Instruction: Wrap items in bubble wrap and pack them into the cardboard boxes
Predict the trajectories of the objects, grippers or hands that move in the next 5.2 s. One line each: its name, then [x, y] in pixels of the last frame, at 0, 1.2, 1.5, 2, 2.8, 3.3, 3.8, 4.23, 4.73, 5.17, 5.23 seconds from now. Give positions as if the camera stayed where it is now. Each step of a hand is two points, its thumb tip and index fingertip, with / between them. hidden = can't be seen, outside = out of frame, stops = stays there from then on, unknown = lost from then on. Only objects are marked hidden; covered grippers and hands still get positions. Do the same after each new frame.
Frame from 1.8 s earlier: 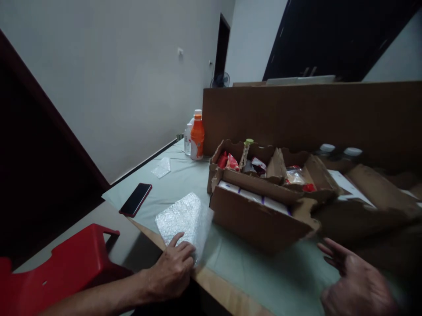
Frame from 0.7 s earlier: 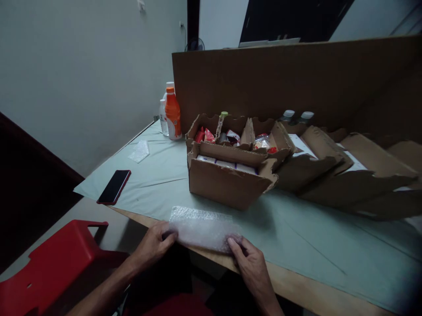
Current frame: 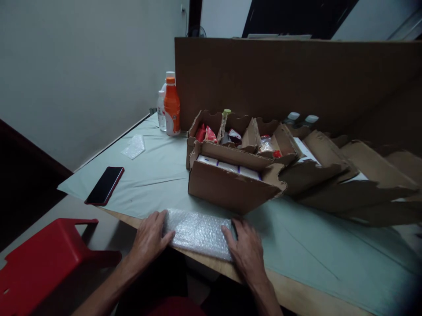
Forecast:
large bubble wrap sheet: [199, 233] [186, 230] [190, 232] [204, 222] [209, 235] [249, 158] [230, 165] [234, 166] [234, 168] [237, 183] [236, 192]
cardboard box of white and purple packs: [231, 184] [231, 184] [231, 184] [231, 184] [231, 184] [231, 184] [231, 184] [231, 184] [231, 184] [238, 193] [237, 201]
left hand: [168, 229]/[168, 215] [159, 248]/[173, 230] [168, 217]/[174, 204] [194, 224]/[200, 219] [185, 223]/[186, 221] [204, 154]/[213, 150] [206, 162]/[207, 169] [222, 147]/[208, 159] [183, 160]/[182, 148] [207, 199]/[202, 183] [202, 207]/[196, 190]
right hand: [225, 226]/[229, 220] [205, 246]/[194, 241] [208, 245]/[198, 243] [208, 232]/[201, 222] [229, 241]/[228, 240] [302, 172]/[302, 164] [257, 171]/[254, 175] [256, 157]/[259, 164] [301, 187]/[297, 182] [261, 213]/[260, 204] [262, 220]/[261, 211]

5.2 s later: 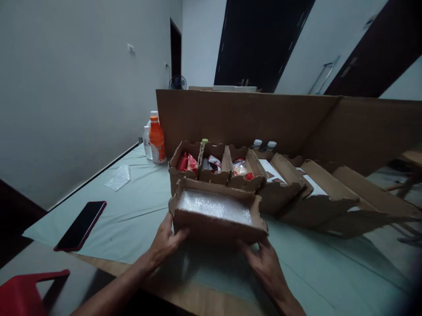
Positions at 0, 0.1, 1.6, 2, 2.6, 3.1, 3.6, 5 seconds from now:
large bubble wrap sheet: [215, 207] [214, 217] [127, 201] [137, 184] [158, 155] stops
cardboard box of white and purple packs: [216, 218] [216, 226] [134, 218] [142, 191] [158, 168] stops
left hand: [187, 227]/[182, 211] [182, 237]/[177, 219] [119, 245]/[85, 235] [142, 218]/[114, 207] [169, 198]/[157, 189] [165, 247]/[169, 231] [162, 262]/[163, 250] [151, 291]/[156, 267]
right hand: [238, 236]/[239, 227] [239, 245]/[239, 235] [157, 201]/[164, 181] [156, 211]/[158, 195] [169, 212]/[163, 209] [159, 229]/[161, 221] [228, 257]/[228, 243] [245, 294]/[251, 281]

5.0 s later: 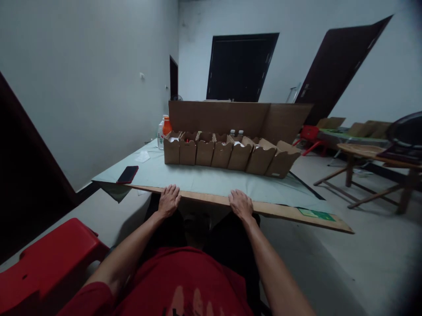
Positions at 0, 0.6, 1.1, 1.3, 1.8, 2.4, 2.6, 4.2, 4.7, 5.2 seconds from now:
left hand: [179, 193]/[180, 187] [179, 193]/[179, 187] [179, 194]/[179, 187] [179, 194]/[179, 187] [179, 194]/[179, 187] [181, 190]/[179, 190] [194, 186]/[194, 183] [236, 187]/[237, 180] [235, 187]/[236, 180] [234, 183]/[236, 176]

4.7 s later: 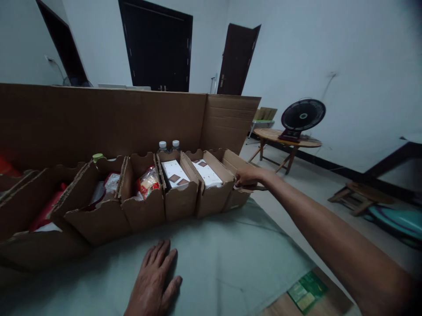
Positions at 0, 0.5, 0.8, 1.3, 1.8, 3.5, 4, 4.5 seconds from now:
bunch of small bubble wrap pieces: hidden [240, 170] [171, 267] [168, 291] [164, 285] [155, 288] [83, 293] [106, 286]
left hand: [177, 276]/[177, 252] [174, 272]/[174, 246] [168, 287]/[154, 253] [151, 314]/[169, 277] [150, 306]/[163, 281] [142, 311]/[152, 278] outside/[86, 286] outside/[104, 284]
right hand: [229, 181]/[229, 177] [242, 161]/[244, 166] [199, 272]/[185, 255] [210, 178]/[207, 177] [205, 187]/[207, 179] [176, 170]/[182, 175] [129, 201]/[127, 204] [122, 184]/[130, 191]

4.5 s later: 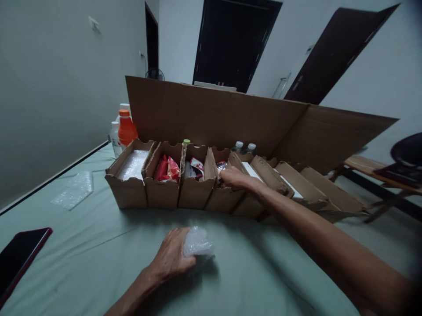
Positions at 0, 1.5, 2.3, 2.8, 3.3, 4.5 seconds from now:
bunch of small bubble wrap pieces: [198, 243] [145, 237] [158, 238] [110, 274] hidden [79, 197]
left hand: [186, 257]/[195, 241] [130, 254]/[154, 239] [143, 244]/[149, 222] unknown
right hand: [216, 172]/[224, 181] [188, 199]/[182, 200] [160, 176]/[163, 170] [154, 212]/[151, 220] [123, 212]/[123, 207] [101, 229]/[97, 210]

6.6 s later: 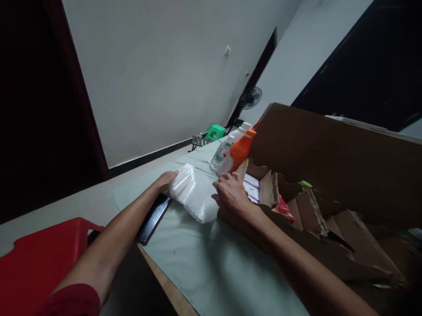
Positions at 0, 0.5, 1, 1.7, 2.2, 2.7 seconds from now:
bunch of small bubble wrap pieces: hidden [179, 184] [190, 201] stops
right hand: [213, 193]/[215, 190] [269, 308]/[260, 292] outside unknown

